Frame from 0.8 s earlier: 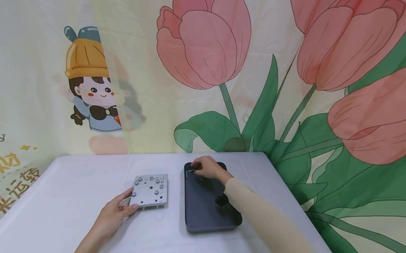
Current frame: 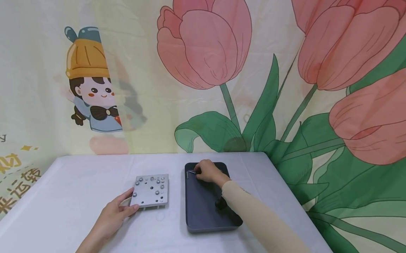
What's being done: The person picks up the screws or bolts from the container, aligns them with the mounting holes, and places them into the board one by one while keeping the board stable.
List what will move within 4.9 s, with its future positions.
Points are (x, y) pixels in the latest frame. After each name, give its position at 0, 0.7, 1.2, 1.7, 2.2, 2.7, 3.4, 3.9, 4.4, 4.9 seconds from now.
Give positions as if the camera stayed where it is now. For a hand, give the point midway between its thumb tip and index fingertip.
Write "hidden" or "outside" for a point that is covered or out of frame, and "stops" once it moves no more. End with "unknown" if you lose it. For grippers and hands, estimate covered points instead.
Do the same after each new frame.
small silver screw: (192, 171) (194, 170) (199, 169) (196, 168) (181, 174) (168, 182) (162, 193) (161, 195) stops
right hand: (193, 174) (196, 171) (197, 168) (194, 167) (178, 174) (167, 184) (160, 194) (160, 196) (167, 185) (188, 169)

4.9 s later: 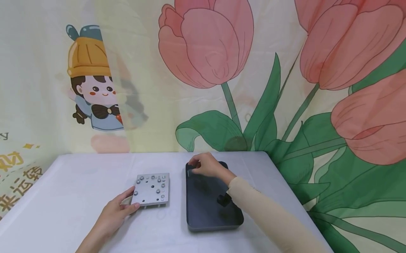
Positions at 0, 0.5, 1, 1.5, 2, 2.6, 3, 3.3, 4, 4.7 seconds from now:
small silver screw: (188, 172) (189, 173) (190, 173) (191, 171) (196, 172) (200, 171) (194, 171) (186, 172) (163, 185) (157, 196)
right hand: (189, 169) (188, 175) (188, 174) (191, 173) (197, 173) (197, 170) (192, 169) (184, 172) (163, 188) (155, 196)

